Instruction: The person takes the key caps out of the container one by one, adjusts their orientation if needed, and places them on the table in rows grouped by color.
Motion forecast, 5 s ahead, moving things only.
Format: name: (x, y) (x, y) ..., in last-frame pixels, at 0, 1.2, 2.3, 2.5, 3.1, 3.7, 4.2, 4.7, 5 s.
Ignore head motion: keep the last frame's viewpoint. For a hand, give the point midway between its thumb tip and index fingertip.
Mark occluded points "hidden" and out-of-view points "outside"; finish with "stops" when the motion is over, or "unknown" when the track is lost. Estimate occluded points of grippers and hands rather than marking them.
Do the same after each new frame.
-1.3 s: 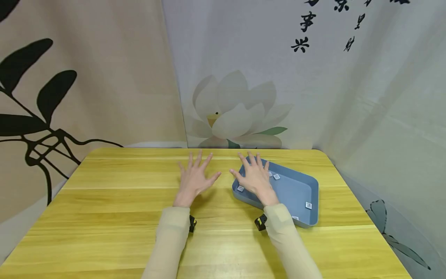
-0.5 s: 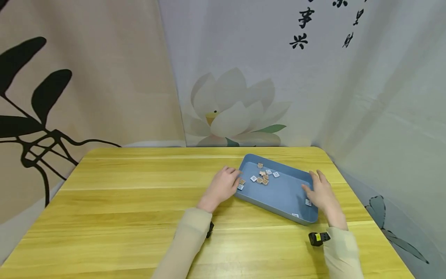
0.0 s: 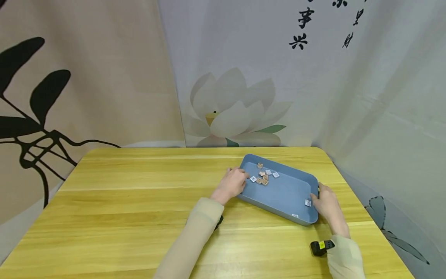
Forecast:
peach keycap: hidden hidden (228, 173) (222, 175) (197, 179) (185, 186) stops
left hand: (243, 180) (243, 182) (226, 175) (219, 175) (194, 179) (183, 186) (185, 177) (221, 171) (243, 176)

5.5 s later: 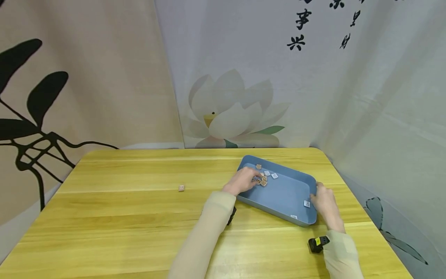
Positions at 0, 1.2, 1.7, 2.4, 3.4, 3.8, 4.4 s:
peach keycap: (259, 182) (254, 180) (236, 180) (206, 179) (172, 187) stops
left hand: (256, 180) (251, 182) (234, 180) (203, 180) (170, 187) (172, 182) (241, 174)

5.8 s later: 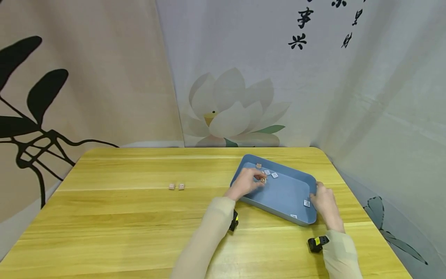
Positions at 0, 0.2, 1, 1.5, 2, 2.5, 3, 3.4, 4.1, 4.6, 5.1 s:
peach keycap: (263, 181) (260, 179) (232, 182) (183, 179) (163, 186) stops
left hand: (261, 181) (259, 181) (229, 183) (181, 179) (160, 185) (161, 185) (162, 177) (222, 166) (260, 173) (261, 181) (259, 181)

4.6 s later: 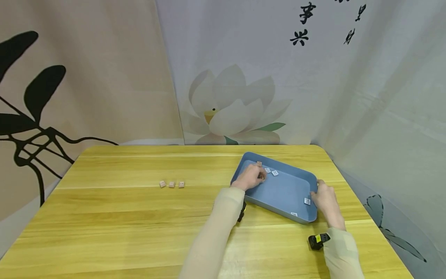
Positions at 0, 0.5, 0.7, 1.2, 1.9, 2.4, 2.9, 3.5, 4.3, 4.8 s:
peach keycap: (263, 176) (263, 176) (261, 176) (257, 175) (241, 178) (215, 175) (182, 177) (153, 182) stops
left hand: (261, 179) (260, 179) (260, 177) (256, 176) (240, 178) (213, 174) (180, 177) (151, 182) (150, 184) (150, 176)

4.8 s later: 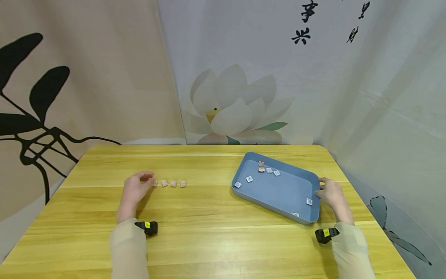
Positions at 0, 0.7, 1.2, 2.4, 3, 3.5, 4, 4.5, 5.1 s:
peach keycap: (261, 170) (261, 170) (261, 170) (263, 176) (253, 177) (233, 182) (198, 175) (150, 178) (143, 183)
left hand: (152, 175) (232, 166) (258, 167) (260, 179) (250, 179) (231, 182) (196, 175) (148, 177) (142, 183)

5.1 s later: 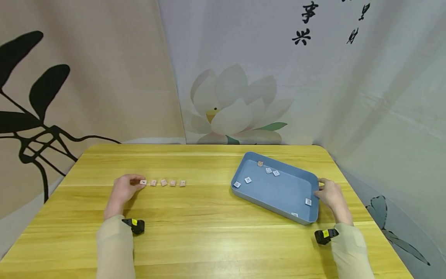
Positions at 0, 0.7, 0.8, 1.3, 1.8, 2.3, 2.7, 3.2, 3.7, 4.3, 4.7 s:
peach keycap: (260, 164) (260, 164) (260, 164) (260, 164) (260, 164) (260, 164) (259, 165) (258, 170) (263, 168) (253, 171) (237, 172)
left hand: (141, 183) (142, 173) (147, 169) (211, 156) (251, 160) (255, 162) (256, 167) (257, 171) (262, 171) (252, 173) (237, 174)

